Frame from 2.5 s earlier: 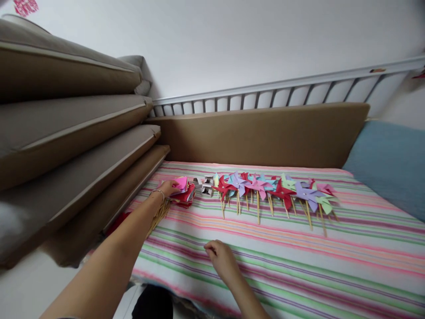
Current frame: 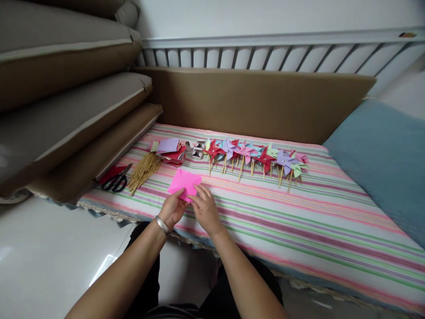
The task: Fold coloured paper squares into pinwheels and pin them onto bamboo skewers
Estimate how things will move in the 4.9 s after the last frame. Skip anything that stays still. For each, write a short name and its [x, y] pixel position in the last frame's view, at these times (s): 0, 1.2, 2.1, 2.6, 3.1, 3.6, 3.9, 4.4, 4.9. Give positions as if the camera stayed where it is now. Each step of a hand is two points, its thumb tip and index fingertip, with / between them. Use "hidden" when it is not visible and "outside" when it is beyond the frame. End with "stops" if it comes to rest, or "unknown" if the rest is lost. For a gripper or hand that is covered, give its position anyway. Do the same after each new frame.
bright pink paper square: [185, 185] [191, 194] [190, 198] [193, 200] [179, 191] [181, 192] [186, 195] [190, 197] [193, 200]
left hand: [185, 189]/[185, 187] [193, 196]/[193, 198] [192, 197]/[190, 197] [195, 200]/[193, 201] [178, 190]/[175, 191] [180, 193]/[179, 193] [186, 197]/[184, 196] [192, 201]/[191, 201] [191, 202]/[190, 202]
right hand: [194, 201]/[187, 196] [195, 197]/[193, 199] [199, 193]/[199, 191] [196, 196]/[196, 191] [197, 204]/[188, 196] [192, 201]/[186, 201] [192, 201]/[189, 201] [194, 201]/[193, 202] [199, 198]/[198, 189]

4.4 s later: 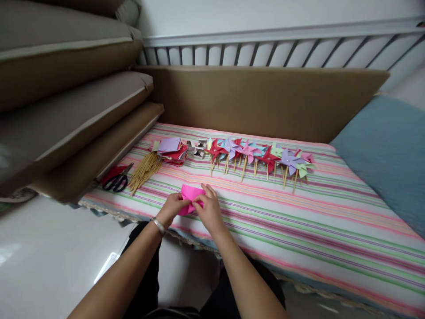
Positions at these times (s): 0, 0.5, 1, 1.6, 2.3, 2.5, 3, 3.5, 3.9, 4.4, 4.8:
bright pink paper square: [191, 198] [194, 201] [196, 207] [191, 194] [192, 194] [192, 194] [193, 195] [193, 197] [193, 197] [197, 208] [201, 202]
left hand: [193, 202]/[192, 202] [192, 203]/[191, 203] [193, 209]/[193, 208] [191, 196]/[189, 197] [193, 196]/[190, 200] [193, 196]/[192, 199] [194, 198]/[196, 200] [194, 199]/[195, 201] [194, 199]/[195, 201] [194, 210]/[195, 212] [201, 201]/[200, 201]
right hand: [195, 202]/[194, 203] [201, 199]/[200, 189] [197, 205]/[194, 197] [192, 202]/[193, 200] [195, 199]/[196, 202] [196, 198]/[197, 202] [196, 198]/[197, 202] [197, 198]/[197, 197] [196, 199]/[196, 201] [199, 207]/[196, 196] [200, 203]/[199, 197]

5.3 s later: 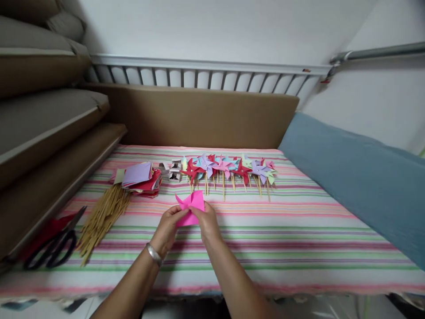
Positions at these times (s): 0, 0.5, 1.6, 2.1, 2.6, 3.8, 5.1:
bright pink paper square: [191, 207] [173, 198] [171, 203] [172, 203] [177, 208] [176, 203] [172, 203]
left hand: [189, 210]/[189, 208] [173, 197]/[174, 196] [172, 202]/[171, 205] [172, 203]/[170, 207] [175, 210]/[173, 213] [177, 201]/[177, 200] [173, 201]/[172, 202]
right hand: [189, 206]/[191, 202] [178, 198]/[180, 193] [173, 203]/[173, 206] [176, 202]/[176, 204] [180, 206]/[181, 194] [178, 201]/[182, 195] [176, 204]/[176, 205]

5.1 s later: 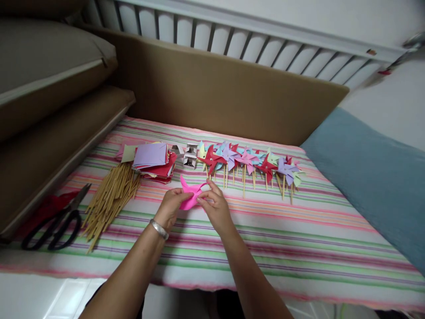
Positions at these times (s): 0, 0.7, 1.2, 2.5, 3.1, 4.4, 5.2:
bright pink paper square: [193, 195] [196, 197] [194, 194] [128, 164] [141, 166] [147, 165] [156, 170]
left hand: [195, 194]/[192, 194] [200, 196]/[196, 199] [195, 194]/[192, 196] [130, 164]/[126, 161] [140, 166]/[142, 164] [149, 167]/[147, 165] [157, 171]/[155, 170]
right hand: [198, 198]/[197, 199] [201, 197]/[200, 198] [205, 193]/[206, 189] [189, 170]/[187, 170] [184, 164]/[188, 161] [190, 159]/[189, 160] [181, 213]/[179, 211]

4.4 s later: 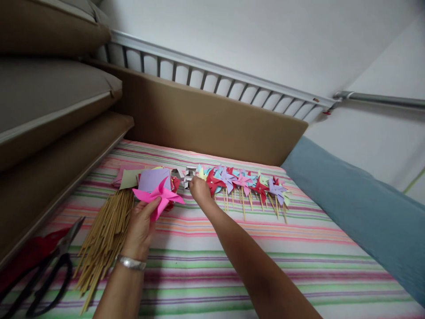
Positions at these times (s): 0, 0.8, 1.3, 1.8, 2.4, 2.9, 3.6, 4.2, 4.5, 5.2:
bright pink paper square: [160, 195] [169, 200] [177, 199] [177, 199] [174, 201] [174, 200] [174, 202] [188, 214] [197, 216] [202, 219]
small metal pin: hidden [187, 245] hidden hidden hidden hidden hidden [210, 219] [208, 223] [206, 221]
left hand: [162, 198]/[159, 194] [170, 201]/[167, 200] [179, 202]/[174, 201] [179, 202]/[175, 199] [177, 202]/[174, 201] [175, 202]/[171, 202] [177, 205]/[174, 201] [190, 212]/[188, 210] [203, 215]/[201, 212] [207, 220]/[206, 217]
right hand: [193, 184]/[191, 184] [188, 245]/[185, 243] [191, 242]/[188, 238] [194, 233]/[188, 232] [195, 235]/[189, 231] [191, 225]/[187, 226] [190, 223]/[184, 222] [214, 221]/[211, 221] [210, 223]/[207, 223] [209, 222]/[207, 223]

